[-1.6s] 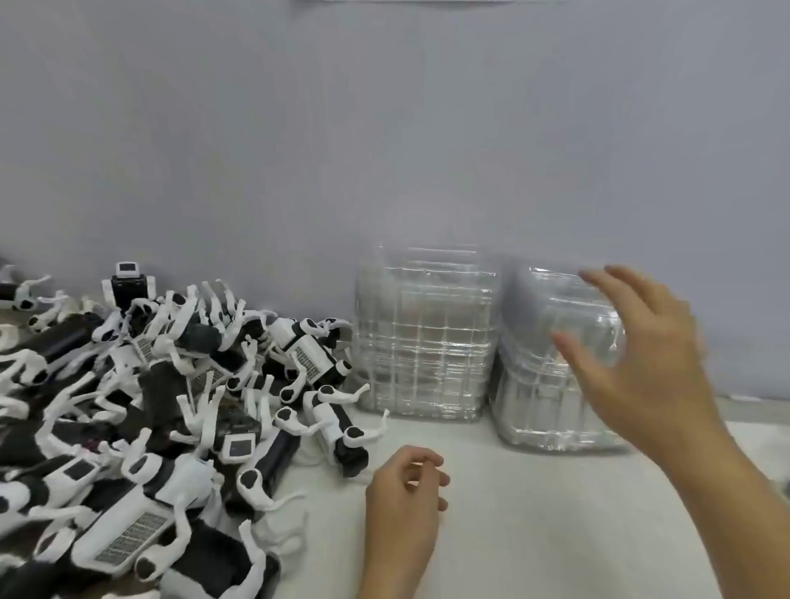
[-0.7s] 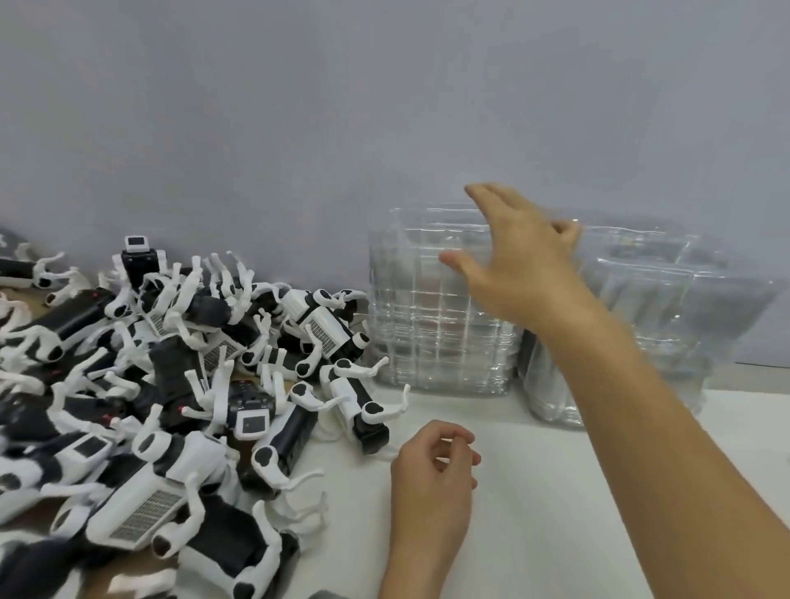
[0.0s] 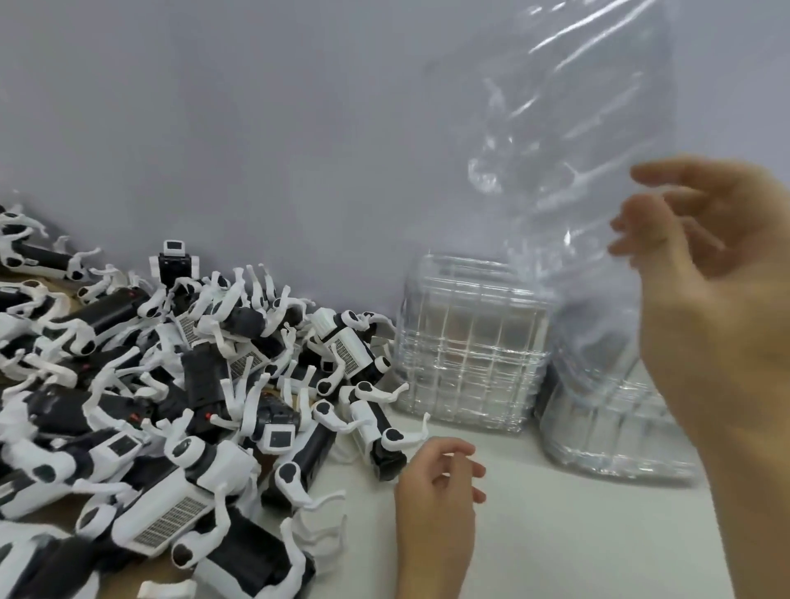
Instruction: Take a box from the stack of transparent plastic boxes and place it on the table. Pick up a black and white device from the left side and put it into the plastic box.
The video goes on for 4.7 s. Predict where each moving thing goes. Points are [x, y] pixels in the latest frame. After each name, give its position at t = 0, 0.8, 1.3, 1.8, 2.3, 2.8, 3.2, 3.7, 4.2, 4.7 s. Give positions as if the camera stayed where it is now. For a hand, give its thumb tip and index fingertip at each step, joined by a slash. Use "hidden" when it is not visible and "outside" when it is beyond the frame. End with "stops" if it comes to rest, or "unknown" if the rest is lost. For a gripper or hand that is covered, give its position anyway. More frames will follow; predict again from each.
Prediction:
clear plastic box: [562, 142] [575, 450] [580, 518] [611, 525] [611, 525] [611, 525] [611, 525] [611, 525] [611, 525] [564, 537]
black and white robot dog: [374, 436] [374, 436] [374, 436] [380, 435] [371, 432] [470, 367] [552, 374] [480, 394] [551, 426] [575, 446]
left hand: [456, 458]/[479, 457] [423, 428]/[434, 416] [437, 452]/[445, 422] [409, 459]/[398, 422] [372, 420]/[377, 404] [456, 389]/[458, 350] [516, 423]/[524, 363] [443, 399]/[416, 360] [570, 412]/[520, 388] [480, 465]/[496, 423]
right hand: [642, 186]/[649, 168] [657, 487]/[625, 454] [525, 577]/[522, 521] [539, 516]/[541, 501] [552, 513]/[553, 505] [477, 440]/[502, 353] [556, 392]/[554, 366] [520, 435]/[505, 428] [529, 444]/[532, 393] [563, 464]/[561, 445]

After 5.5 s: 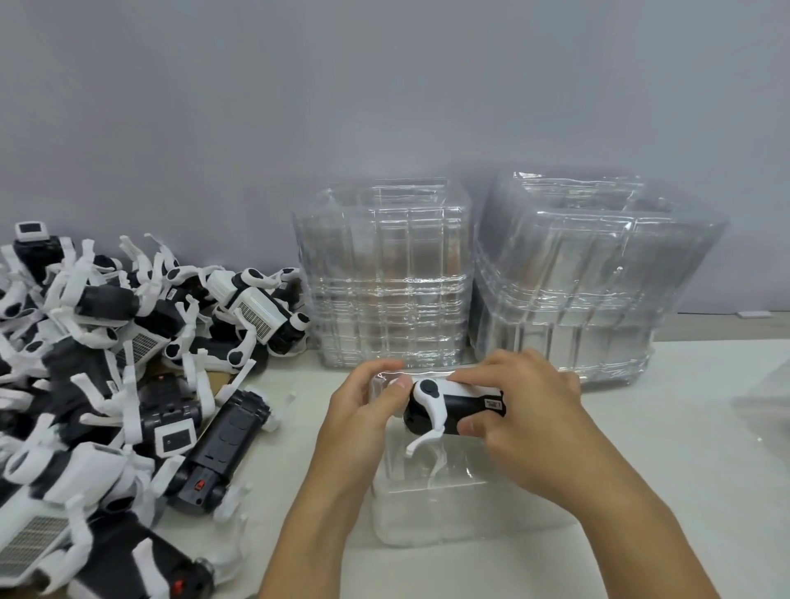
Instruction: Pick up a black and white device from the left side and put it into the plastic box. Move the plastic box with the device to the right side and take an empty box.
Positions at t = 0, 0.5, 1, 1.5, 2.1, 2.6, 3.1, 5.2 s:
black and white robot dog: [457, 408] [451, 423] [454, 422] [464, 420] [464, 421] [455, 423] [450, 423] hidden
left hand: [408, 380]/[412, 366] [403, 410]/[403, 371] [447, 410]/[433, 406] [448, 420]/[428, 414] [434, 390]/[421, 387] [392, 352]/[405, 360] [389, 356]/[405, 363] unknown
right hand: [458, 412]/[444, 392] [457, 420]/[444, 408] [454, 417]/[441, 374] [502, 403]/[529, 409] [486, 397]/[503, 386] [414, 395]/[421, 372] [397, 435]/[393, 394] [489, 311]/[459, 288]

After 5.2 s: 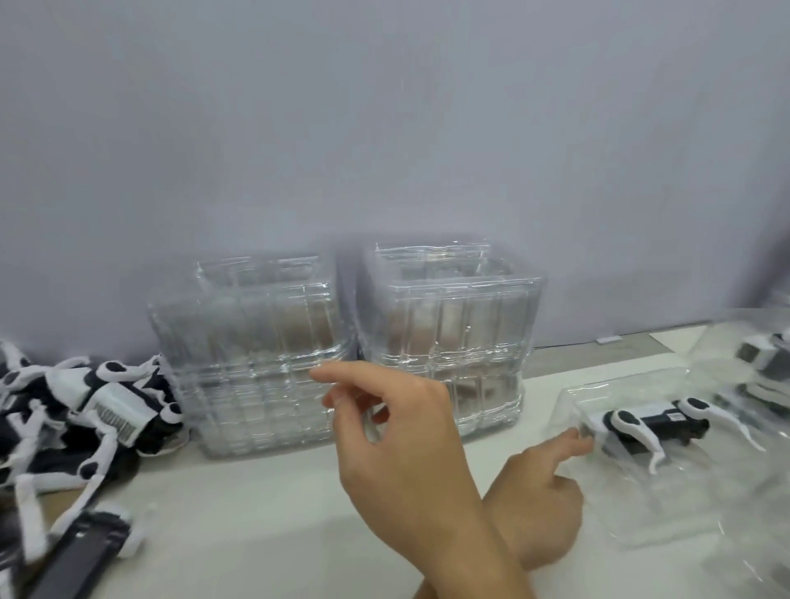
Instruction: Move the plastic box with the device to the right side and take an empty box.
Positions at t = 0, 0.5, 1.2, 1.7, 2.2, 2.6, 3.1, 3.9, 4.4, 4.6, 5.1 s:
clear plastic box: [247, 303] [247, 303] [260, 285] [257, 284] [217, 155] [145, 319] [231, 403] [315, 526] [322, 550] stops
black and white robot dog: [77, 558] [77, 558] [77, 558] [77, 558] [77, 558] [77, 558] [77, 558] [77, 558] outside outside [117, 438]
right hand: [337, 391]/[304, 373] [339, 398]/[308, 386] [358, 400]/[329, 397] [347, 421]/[316, 420] [342, 421]/[314, 421] [392, 354]/[361, 345] [348, 388]/[355, 340] [403, 488]/[412, 457] [380, 442]/[416, 395] [376, 435]/[406, 385] [277, 443]/[277, 374]

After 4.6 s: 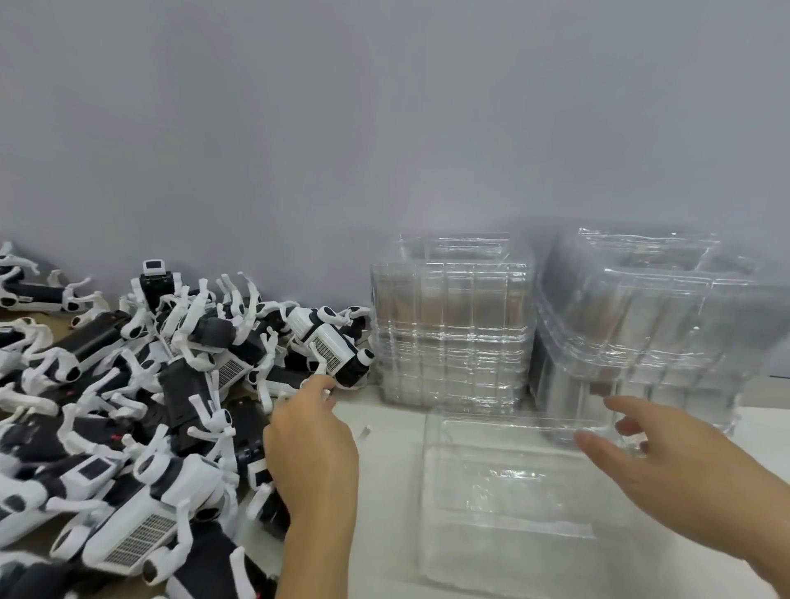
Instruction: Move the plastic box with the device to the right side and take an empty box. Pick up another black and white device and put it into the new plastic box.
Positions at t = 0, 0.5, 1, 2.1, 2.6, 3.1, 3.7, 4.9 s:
black and white robot dog: [284, 488] [380, 362] [552, 336] [510, 447] [507, 450] [504, 456] [502, 463] [519, 466]
left hand: [312, 405]/[326, 378] [334, 302]/[339, 292] [432, 315]/[443, 316] [472, 400]/[482, 407] [461, 416]/[472, 404] [451, 437]/[472, 406] [484, 444]/[480, 425] [520, 457]/[500, 439]
right hand: [572, 418]/[596, 378] [496, 398]/[494, 337] [523, 365]/[544, 340] [515, 460]/[506, 428] [508, 452]/[499, 426] [508, 449]/[497, 423] [504, 458]/[499, 430] [544, 453]/[560, 439]

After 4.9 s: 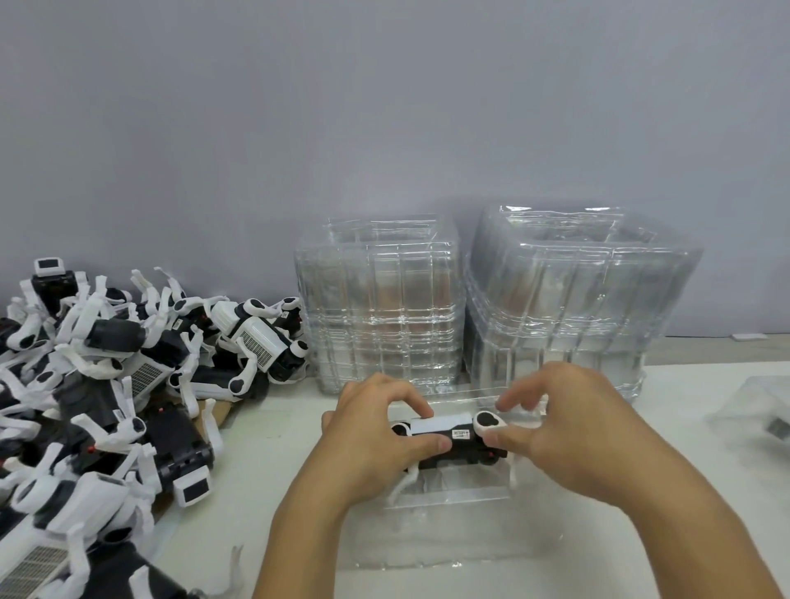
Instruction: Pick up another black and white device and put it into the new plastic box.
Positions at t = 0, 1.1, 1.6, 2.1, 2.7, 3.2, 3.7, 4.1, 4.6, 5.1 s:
clear plastic box: [451, 482] [437, 483] [436, 486] [451, 510] [444, 574] [457, 564] [463, 544] [462, 547] [461, 544] [448, 547]
black and white robot dog: [451, 442] [439, 442] [431, 442] [435, 462] [450, 506] [455, 497] [454, 482] [453, 491] [452, 494] [441, 491]
left hand: [451, 432]/[431, 418] [395, 368]/[384, 383] [393, 372]/[400, 386] [361, 393]/[379, 394] [370, 481]/[395, 476] [387, 479]/[404, 466] [409, 470]/[419, 463] [537, 565]/[476, 475] [523, 596]/[457, 471] [400, 446]/[367, 414]
right hand: [472, 426]/[488, 411] [399, 436]/[408, 406] [381, 432]/[395, 407] [387, 443]/[388, 423] [476, 470]/[447, 451] [526, 461]/[497, 460] [490, 458]/[493, 402] [533, 446]/[501, 408] [500, 459]/[487, 405] [477, 489]/[484, 399]

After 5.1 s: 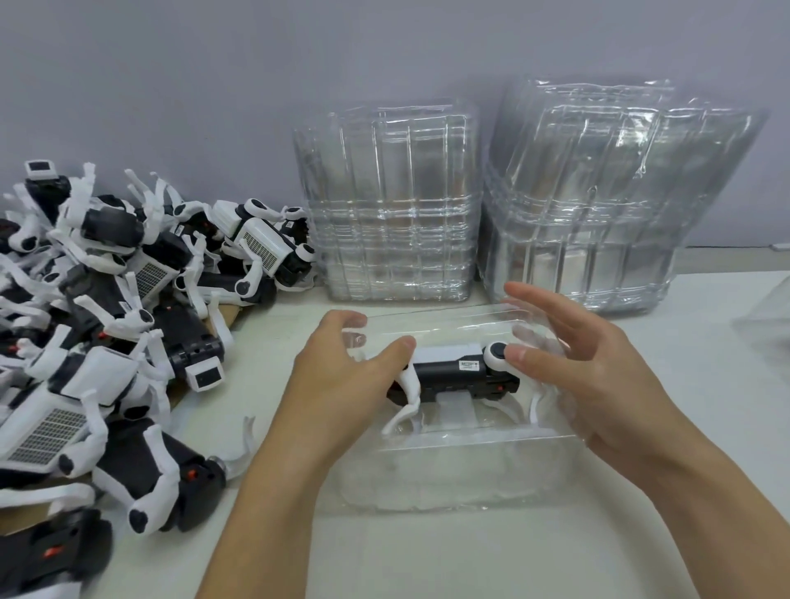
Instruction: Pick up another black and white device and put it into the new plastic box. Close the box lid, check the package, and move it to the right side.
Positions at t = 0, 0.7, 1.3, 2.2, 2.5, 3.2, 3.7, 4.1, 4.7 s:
clear plastic box: [459, 401] [465, 361] [478, 414] [524, 238] [390, 264] [382, 276] [459, 300] [452, 293] [441, 295]
black and white robot dog: [452, 374] [456, 342] [467, 383] [444, 262] [421, 266] [413, 268] [485, 308] [475, 302] [476, 297]
left hand: [410, 333]/[376, 308] [426, 308]/[388, 273] [558, 499]/[503, 352] [539, 307]/[463, 224] [344, 244]/[408, 259] [315, 252]/[412, 264] [416, 265]/[481, 291] [394, 266]/[485, 278] [405, 280]/[460, 289]
right hand: [490, 367]/[500, 284] [524, 344]/[531, 259] [544, 332]/[515, 289] [623, 280]/[554, 283] [504, 315]/[481, 287] [457, 358]/[459, 311] [505, 284]/[521, 229] [483, 276]/[496, 209] [438, 294]/[404, 205]

